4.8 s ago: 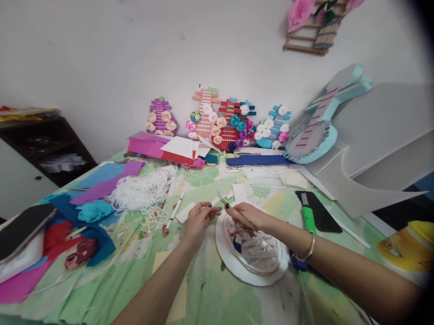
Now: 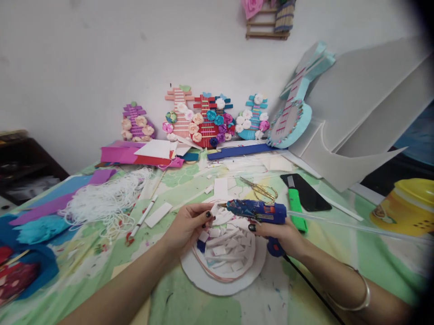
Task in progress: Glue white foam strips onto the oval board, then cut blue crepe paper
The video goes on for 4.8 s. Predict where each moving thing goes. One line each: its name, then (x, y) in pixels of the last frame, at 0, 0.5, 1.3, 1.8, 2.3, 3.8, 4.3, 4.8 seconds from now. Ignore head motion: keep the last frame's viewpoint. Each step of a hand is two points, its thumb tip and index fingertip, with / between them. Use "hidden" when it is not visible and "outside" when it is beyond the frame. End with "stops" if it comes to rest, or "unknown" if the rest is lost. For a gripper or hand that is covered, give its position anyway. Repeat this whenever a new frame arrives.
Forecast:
blue hot glue gun: (260, 212) (280, 191) (280, 192) (281, 192) (278, 193) (263, 217) (265, 209) (270, 206)
small white foam strip: hidden hidden hidden hidden hidden (216, 208) (207, 208) (205, 236)
left hand: (215, 213)/(218, 207) (219, 203)/(225, 207) (218, 214)/(224, 216) (206, 215)/(225, 210) (210, 177)/(209, 179) (216, 211)/(217, 202) (207, 211)/(210, 205) (207, 229)/(215, 228)
right hand: (252, 228)/(245, 212) (268, 203)/(272, 207) (267, 204)/(271, 208) (267, 203)/(272, 208) (267, 204)/(267, 204) (254, 231)/(258, 233) (255, 223)/(258, 222) (258, 218)/(264, 218)

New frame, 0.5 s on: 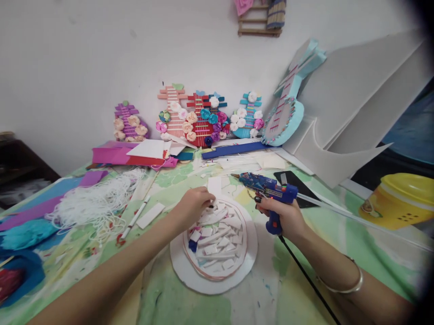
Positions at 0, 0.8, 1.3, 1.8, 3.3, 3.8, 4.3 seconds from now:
blue hot glue gun: (270, 189) (270, 190) (271, 189) (268, 191) (253, 215) (255, 207) (259, 204)
small white foam strip: hidden hidden hidden hidden (206, 207) (198, 208) (196, 236)
left hand: (210, 202)/(217, 206) (210, 213)/(216, 215) (198, 215)/(218, 210) (203, 176)/(202, 178) (206, 211)/(208, 202) (198, 211)/(201, 205) (197, 229)/(206, 228)
right hand: (258, 201)/(262, 205) (257, 202)/(262, 206) (257, 201)/(262, 206) (256, 202)/(258, 202) (243, 230)/(247, 231) (244, 221)/(247, 221) (247, 216)/(253, 216)

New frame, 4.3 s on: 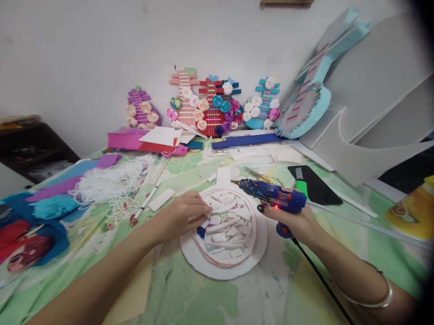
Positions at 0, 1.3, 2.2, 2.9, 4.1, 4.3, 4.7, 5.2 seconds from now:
blue hot glue gun: (275, 196) (276, 196) (277, 193) (274, 192) (269, 209) (268, 208) (268, 211) (270, 212)
small white foam strip: (205, 222) (214, 219) (209, 218) hidden hidden hidden hidden hidden
small white foam strip: hidden hidden hidden (209, 173) (216, 198) stops
left hand: (207, 215)/(216, 215) (205, 222)/(212, 225) (203, 213)/(209, 219) (208, 175)/(208, 175) (218, 204)/(219, 195) stops
right hand: (261, 208)/(267, 208) (263, 208)/(270, 211) (264, 204)/(267, 205) (263, 203)/(266, 204) (258, 224)/(265, 224) (260, 223)/(271, 225) (258, 227)/(269, 228) (259, 227)/(270, 228)

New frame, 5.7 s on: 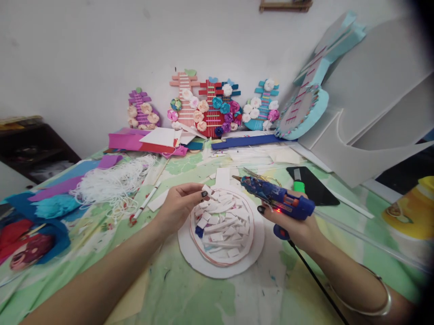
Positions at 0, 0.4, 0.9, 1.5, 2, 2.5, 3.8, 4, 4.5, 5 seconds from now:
blue hot glue gun: (279, 198) (283, 192) (282, 193) (282, 190) (289, 188) (280, 195) (273, 201) (273, 200) (271, 201) (271, 197)
small white foam strip: (207, 190) (218, 208) hidden hidden hidden hidden hidden hidden hidden hidden
small white foam strip: hidden hidden hidden (214, 176) (215, 179) (217, 182) (204, 196) (204, 198) hidden hidden
left hand: (207, 194)/(208, 189) (216, 208)/(223, 202) (220, 222)/(227, 213) (225, 230)/(228, 215) (214, 178)/(214, 179) (217, 183)/(217, 180) (204, 198)/(207, 196) (205, 199)/(208, 203) (206, 204)/(203, 207) (198, 191)/(201, 196)
right hand: (263, 208)/(266, 209) (265, 203)/(266, 201) (264, 203)/(266, 204) (265, 201)/(267, 199) (269, 198)/(271, 195) (263, 206)/(265, 203) (260, 211)/(272, 216) (259, 211)/(272, 217) (260, 213)/(269, 217) (259, 207)/(264, 209)

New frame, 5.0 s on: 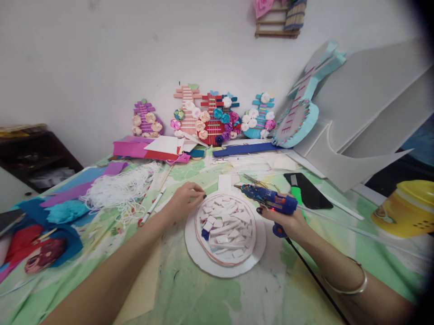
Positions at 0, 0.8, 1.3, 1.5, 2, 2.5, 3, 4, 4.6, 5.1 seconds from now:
blue hot glue gun: (271, 200) (279, 194) (284, 191) (285, 192) (270, 198) (263, 211) (359, 255) (355, 260) stops
white oval board with foam strips: (226, 232) (226, 232) (226, 232) (226, 232) (226, 232) (226, 232) (226, 232) (229, 232) (216, 200) (210, 197)
white rectangular foam piece: (167, 205) (167, 205) (167, 205) (167, 205) (172, 199) (176, 193) (191, 205) (174, 193) (159, 182) (160, 181)
left hand: (204, 196)/(206, 201) (223, 208)/(225, 196) unknown
right hand: (261, 209)/(265, 212) (265, 201)/(266, 201) (266, 198)/(272, 202) (266, 197)/(271, 200) (259, 204)/(258, 196) (263, 218)/(265, 209) (355, 262)/(363, 259) (272, 227)/(264, 218) (266, 201)/(259, 192) (262, 195)/(258, 189)

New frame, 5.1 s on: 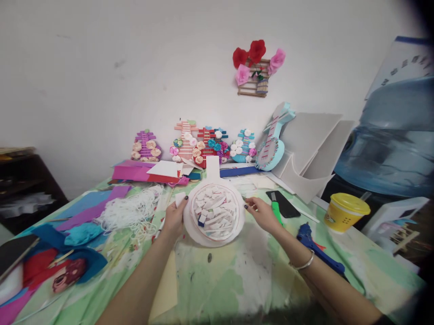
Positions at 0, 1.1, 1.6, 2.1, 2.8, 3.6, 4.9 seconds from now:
white oval board with foam strips: (214, 211) (201, 214) stops
green utility knife: (276, 210) (258, 203) (245, 207) (243, 210) (238, 220) stops
white rectangular foam piece: (180, 200) hidden (195, 205) (214, 216) (219, 221) stops
right hand: (251, 208)/(248, 204) (259, 207)/(257, 202) (243, 212)/(245, 213) (240, 217)/(245, 219) (237, 224)/(241, 230) (235, 226)/(243, 232) (235, 228)/(243, 234)

